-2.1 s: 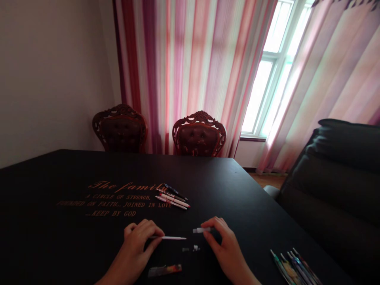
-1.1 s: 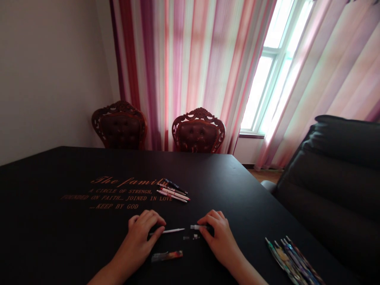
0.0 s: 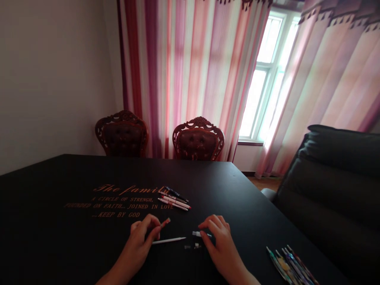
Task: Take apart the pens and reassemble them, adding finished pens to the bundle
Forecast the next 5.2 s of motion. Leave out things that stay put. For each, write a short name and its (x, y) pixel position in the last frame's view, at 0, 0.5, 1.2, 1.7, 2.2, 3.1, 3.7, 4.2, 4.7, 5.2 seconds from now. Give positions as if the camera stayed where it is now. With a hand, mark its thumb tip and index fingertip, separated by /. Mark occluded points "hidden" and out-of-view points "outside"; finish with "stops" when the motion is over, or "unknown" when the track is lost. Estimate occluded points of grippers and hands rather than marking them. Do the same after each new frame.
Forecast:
patterned pen barrel: (159, 228) (158, 224) (163, 229) (168, 232) (169, 240) (164, 233) (157, 222) (160, 225) stops
white ink refill: (169, 241) (169, 241) (169, 241) (169, 241) (169, 241) (169, 241) (169, 241) (169, 240) (186, 213) (183, 218)
white pen grip section: (201, 234) (193, 233) (197, 231) stops
small translucent pen plunger: (188, 247) (188, 247) (188, 247) (182, 239) (176, 229) hidden hidden hidden hidden hidden
left hand: (161, 225)/(162, 230) (161, 226)/(163, 225) (167, 236)/(165, 231) (172, 239)/(173, 237) (170, 245)/(174, 240) (167, 233)/(172, 234) (159, 221)/(163, 222) (164, 227)/(164, 225) (163, 225)/(161, 226) (164, 226)/(165, 225)
right hand: (204, 233)/(199, 232) (192, 229)/(188, 228) (202, 240)/(197, 241) (189, 247)/(186, 247) (179, 224)/(177, 227) (188, 223)/(186, 222) (195, 225)/(194, 226) (184, 242)/(179, 242) (202, 216)/(199, 220) (202, 216)/(198, 220)

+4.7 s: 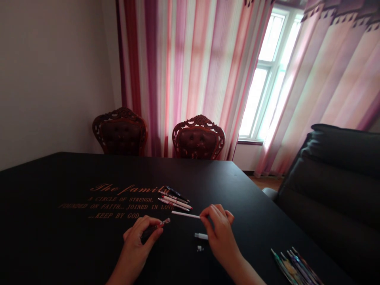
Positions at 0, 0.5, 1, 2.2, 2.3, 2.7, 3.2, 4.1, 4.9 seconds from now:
patterned pen barrel: (159, 226) (158, 228) (164, 228) (161, 224) (166, 230) (159, 223) (164, 231) (177, 252) (170, 243)
white ink refill: (189, 215) (185, 221) (174, 217) (166, 211) (176, 220) (199, 213) (177, 261) stops
small white pen clicker piece: (199, 248) (199, 248) (199, 248) (199, 248) (199, 248) (199, 248) (199, 248) hidden (184, 236)
left hand: (164, 228)/(162, 228) (165, 229)/(166, 228) (167, 230)/(168, 227) (164, 227)/(165, 225) (169, 235)/(169, 232) (161, 226)/(162, 224) (166, 233)/(167, 231) (177, 256)/(180, 257) (175, 246)/(175, 245)
right hand: (205, 217)/(202, 222) (205, 217)/(201, 222) (206, 214)/(203, 201) (196, 235)/(195, 232) (192, 233)/(189, 224) (206, 213)/(206, 216) (200, 241)/(197, 243) (200, 248)/(198, 251) (187, 238)/(186, 237)

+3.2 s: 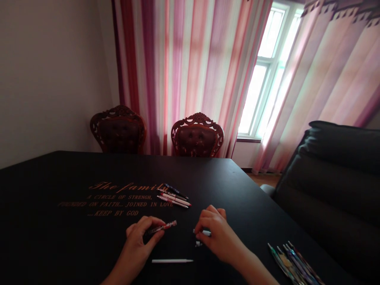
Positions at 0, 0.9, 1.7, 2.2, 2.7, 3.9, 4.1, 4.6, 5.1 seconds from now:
patterned pen barrel: (163, 227) (176, 247) (169, 239) (164, 224) (157, 218) (161, 222) (162, 223) (169, 239) (171, 240)
white ink refill: (172, 261) (172, 261) (172, 261) (172, 261) (186, 220) (167, 207) (169, 207) (183, 226) (184, 228)
small white pen clicker piece: (198, 243) hidden (183, 232) hidden hidden hidden hidden hidden hidden
small metal pen spring: (198, 246) (198, 246) (198, 246) (198, 246) (198, 246) (198, 246) (198, 249) (199, 212) (196, 217)
left hand: (164, 230)/(166, 227) (176, 252)/(178, 252) (173, 241)/(174, 241) (168, 229)/(168, 230) (162, 221)/(159, 221) (163, 224)/(162, 224) (165, 226)/(164, 226) (173, 241)/(172, 241) (174, 243)/(174, 242)
right hand: (198, 237)/(195, 238) (199, 243)/(197, 246) (185, 234)/(185, 233) (188, 231)/(186, 229) (194, 225)/(191, 229) (199, 239)/(200, 236) (199, 252)/(198, 246) (202, 211)/(202, 209) (198, 216)/(198, 215)

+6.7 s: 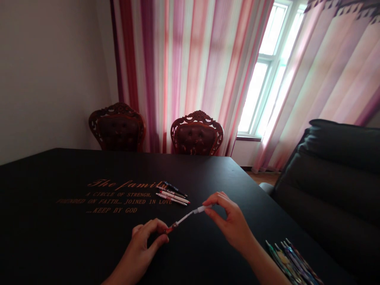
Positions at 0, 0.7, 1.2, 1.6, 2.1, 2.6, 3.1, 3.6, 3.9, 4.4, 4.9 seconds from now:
white pen grip section: (202, 208) (202, 209) (200, 213) (191, 222) (189, 227) stops
left hand: (168, 236)/(169, 235) (169, 237)/(169, 236) (169, 238)/(170, 237) (170, 240)/(172, 239) (172, 242)/(176, 239) (169, 239)/(174, 237) stops
right hand: (206, 208)/(204, 207) (207, 209)/(205, 209) (203, 214)/(200, 214) (193, 224)/(192, 221) (191, 226)/(191, 226) (191, 226)/(193, 233) (190, 228)/(192, 232) (190, 229)/(191, 230) (192, 226)/(194, 234) (191, 230)/(191, 229) (190, 232)/(191, 231)

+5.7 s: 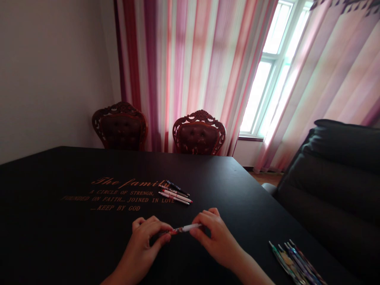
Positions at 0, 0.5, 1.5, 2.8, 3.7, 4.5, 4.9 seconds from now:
patterned pen barrel: (170, 233) (170, 233) (173, 230) (171, 227) (169, 220) (170, 222) (168, 223)
left hand: (171, 235)/(174, 234) (171, 235)/(173, 233) (170, 232)/(174, 232) (168, 230)/(170, 221) (154, 210)/(166, 214) (161, 219)/(165, 216) (166, 223)/(167, 217)
right hand: (191, 229)/(195, 234) (190, 230)/(194, 232) (195, 220)/(201, 231) (194, 218)/(198, 234) (193, 221)/(197, 227) (191, 220)/(190, 237) (188, 224)/(187, 236)

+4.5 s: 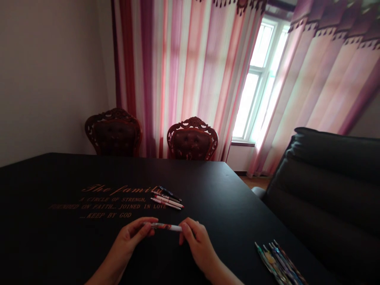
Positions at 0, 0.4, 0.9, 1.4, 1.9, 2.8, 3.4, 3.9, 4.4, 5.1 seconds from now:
patterned pen barrel: (160, 226) (159, 227) (155, 231) (153, 233) (154, 233) (154, 234) (155, 232) (156, 233) (176, 193) (296, 251)
white pen grip section: (177, 229) (175, 230) (170, 238) (167, 244) (167, 244) (166, 245) (167, 243) (169, 246) (184, 210) (315, 275)
left hand: (152, 223)/(156, 221) (156, 227)/(158, 222) (159, 234)/(157, 226) (155, 235)/(154, 226) (158, 234)/(155, 225) (153, 240)/(154, 233) (154, 238)/(155, 232) (155, 238)/(155, 233) (157, 235)/(159, 229) (158, 236)/(160, 230)
right hand: (180, 224)/(180, 240) (178, 228)/(177, 240) (173, 239)/(174, 243) (169, 248)/(171, 250) (169, 247)/(171, 250) (169, 248)/(172, 253) (170, 246)/(172, 252) (170, 254)/(171, 249) (187, 215)/(186, 218) (319, 279)/(309, 278)

